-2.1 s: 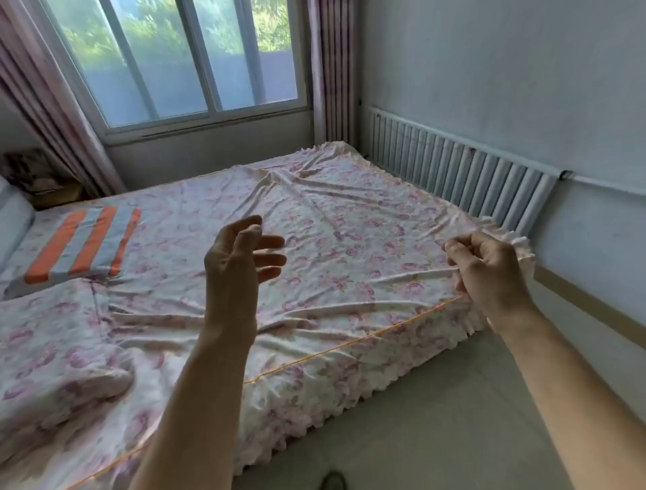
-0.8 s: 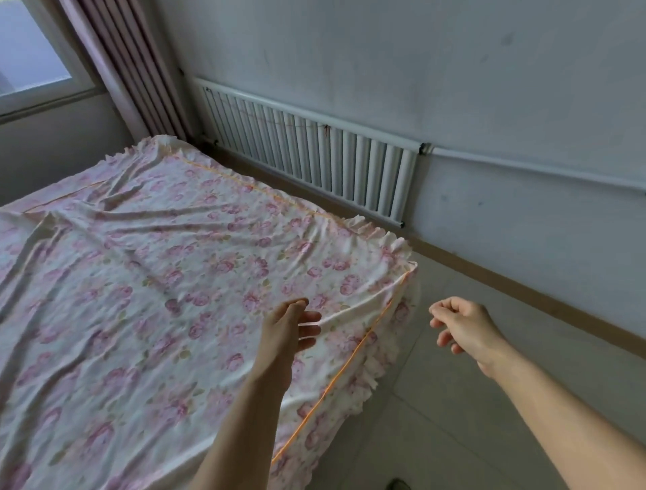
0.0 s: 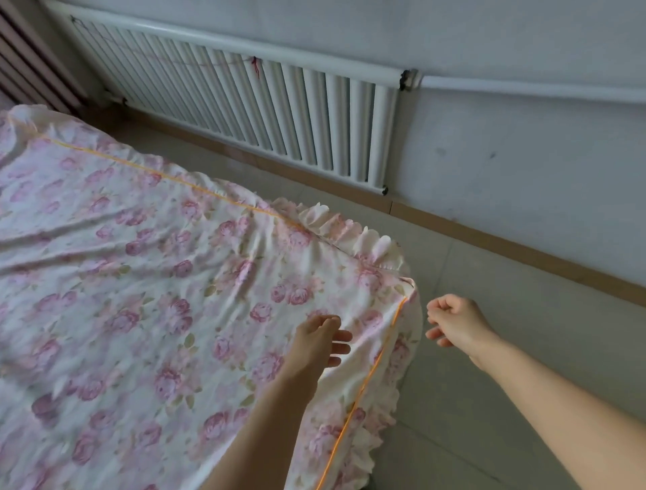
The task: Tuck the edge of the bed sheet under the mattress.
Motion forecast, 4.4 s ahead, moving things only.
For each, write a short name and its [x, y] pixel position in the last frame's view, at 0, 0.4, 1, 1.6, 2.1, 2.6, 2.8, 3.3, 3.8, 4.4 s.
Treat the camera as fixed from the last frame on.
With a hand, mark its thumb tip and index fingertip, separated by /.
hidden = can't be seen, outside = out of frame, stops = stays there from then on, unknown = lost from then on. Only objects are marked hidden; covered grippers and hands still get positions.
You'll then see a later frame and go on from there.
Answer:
pink floral bed sheet with orange piping: [161, 323] [161, 323] [273, 277] [274, 272] [282, 265] [288, 272] [285, 273] [275, 276] [270, 264] [269, 261]
left hand: [334, 321]/[343, 323] [370, 278]/[373, 263] [352, 287]/[359, 285] [360, 265]/[350, 257] [348, 232]/[347, 236] [367, 269]/[364, 246] [362, 271]/[352, 261] [354, 273]/[351, 275] [312, 241]/[318, 225] [336, 238]/[336, 238]
right hand: [434, 308]/[428, 313] [422, 275]/[408, 274] [410, 262]/[412, 262] [401, 263]/[411, 254] [410, 253]/[411, 257] [393, 265]/[397, 265] [400, 264]/[407, 270] [403, 262]/[409, 267] [396, 281]/[401, 283] [404, 303]/[403, 304]

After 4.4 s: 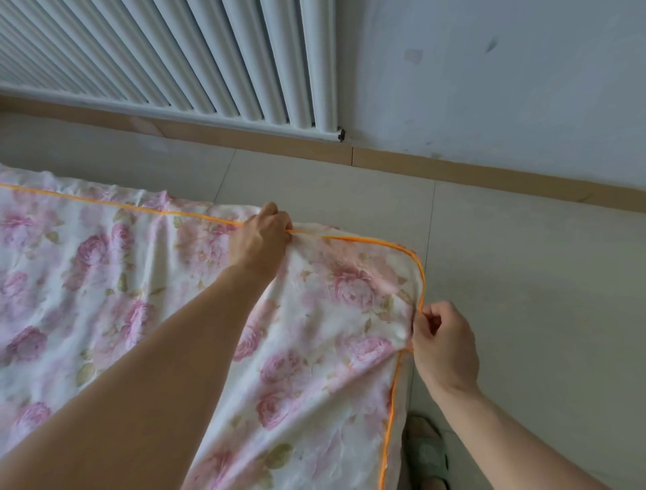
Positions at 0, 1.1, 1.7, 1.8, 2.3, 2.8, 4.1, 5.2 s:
pink floral bed sheet with orange piping: [161, 313] [94, 342] [82, 357] [99, 337] [148, 324] [143, 376] outside outside
left hand: [285, 227]/[286, 227] [160, 261]/[153, 265] [147, 250]/[132, 238] [204, 251]/[190, 226] [251, 247]/[221, 222] [226, 330]/[214, 356] outside/[287, 489] outside
right hand: [423, 314]/[421, 317] [227, 208]/[228, 202] [206, 212]/[183, 209] [212, 223]/[188, 202] [319, 284]/[311, 247] [413, 365]/[414, 374] outside outside

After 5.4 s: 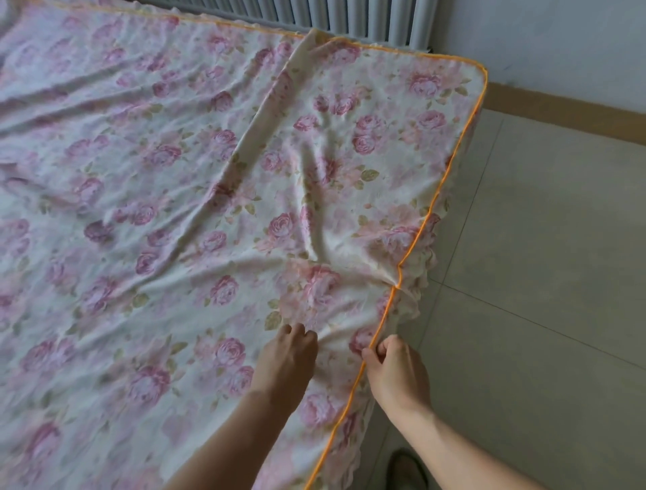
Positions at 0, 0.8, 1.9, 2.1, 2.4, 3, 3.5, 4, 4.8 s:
pink floral bed sheet with orange piping: [207, 237] [136, 336] outside outside outside outside outside outside outside
left hand: [305, 343]/[312, 336] outside/[276, 450] outside outside outside outside outside outside outside
right hand: [366, 343]/[379, 353] [315, 440]/[336, 436] outside outside outside outside outside outside outside

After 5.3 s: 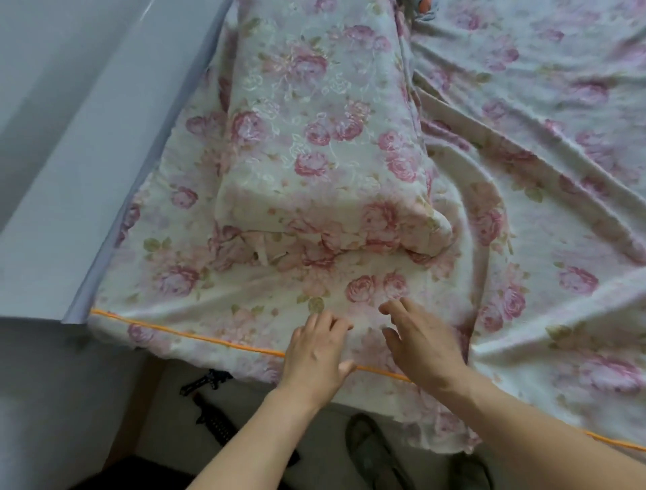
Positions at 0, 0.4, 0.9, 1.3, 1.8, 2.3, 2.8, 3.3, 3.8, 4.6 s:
pink floral bed sheet with orange piping: [495, 232] [495, 232] [495, 232] [495, 232] [268, 285] [270, 287] [310, 290] [274, 294] [290, 291] [263, 294]
left hand: [361, 354]/[355, 318] [308, 347]/[299, 314] [255, 244]/[236, 229] [141, 290]/[114, 278] [93, 300]/[97, 292] [91, 274]/[80, 281] [131, 299]/[127, 317] [78, 307]/[71, 317] [110, 309]/[96, 322] [74, 317]/[94, 332]
right hand: [384, 322]/[378, 301] [322, 321]/[311, 307] [285, 254]/[273, 243] [181, 271]/[165, 262] [123, 250]/[109, 252] [76, 255]/[74, 248] [173, 248]/[169, 235] [106, 216]/[93, 223] [157, 208]/[153, 204] [112, 189]/[111, 184]

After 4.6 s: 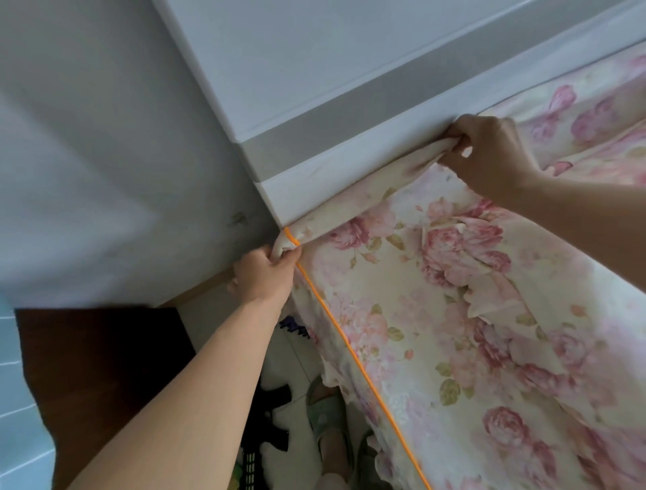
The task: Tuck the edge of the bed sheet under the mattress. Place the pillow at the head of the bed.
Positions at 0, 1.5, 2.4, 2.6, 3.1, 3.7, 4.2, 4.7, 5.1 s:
pink floral bed sheet with orange piping: [444, 364] outside outside outside outside outside outside outside outside
pink floral pillow: [591, 278] [591, 278] [535, 264] [566, 262] outside outside outside outside outside
left hand: [301, 241]/[295, 261] [487, 180]/[493, 168] outside/[625, 194] outside outside [645, 209]/[599, 207] outside/[586, 300] outside outside
right hand: [446, 150]/[447, 141] [527, 156]/[509, 151] outside outside outside outside outside outside outside

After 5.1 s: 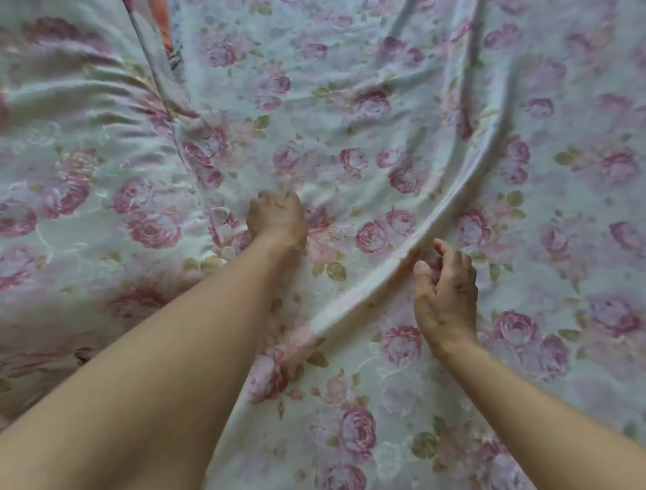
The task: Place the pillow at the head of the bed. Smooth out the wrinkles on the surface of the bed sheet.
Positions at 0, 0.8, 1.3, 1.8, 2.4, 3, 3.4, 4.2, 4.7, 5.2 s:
pink floral bed sheet with orange piping: [384, 242] [412, 229] [367, 210] [331, 232] [317, 215] [317, 215] [317, 215] [317, 215] [317, 215] [202, 294]
pink floral pillow: [66, 167] [66, 167] [66, 167] [66, 167] [109, 168] [94, 174] [156, 239] [537, 265] [565, 283] [474, 275]
left hand: [292, 219]/[279, 204] [271, 203]/[264, 210] [226, 188]/[232, 188] [217, 179]/[220, 162] [33, 209]/outside outside outside [436, 263]/[440, 252] [459, 251]/[449, 260] [180, 308]/[172, 276]
right hand: [424, 261]/[435, 240] [329, 243]/[351, 205] [313, 246]/[332, 208] [244, 271]/[240, 234] [121, 182]/[172, 157] [69, 197]/[90, 207] [193, 258]/[192, 241] outside [621, 308]/[635, 251] [266, 322]/[261, 282]

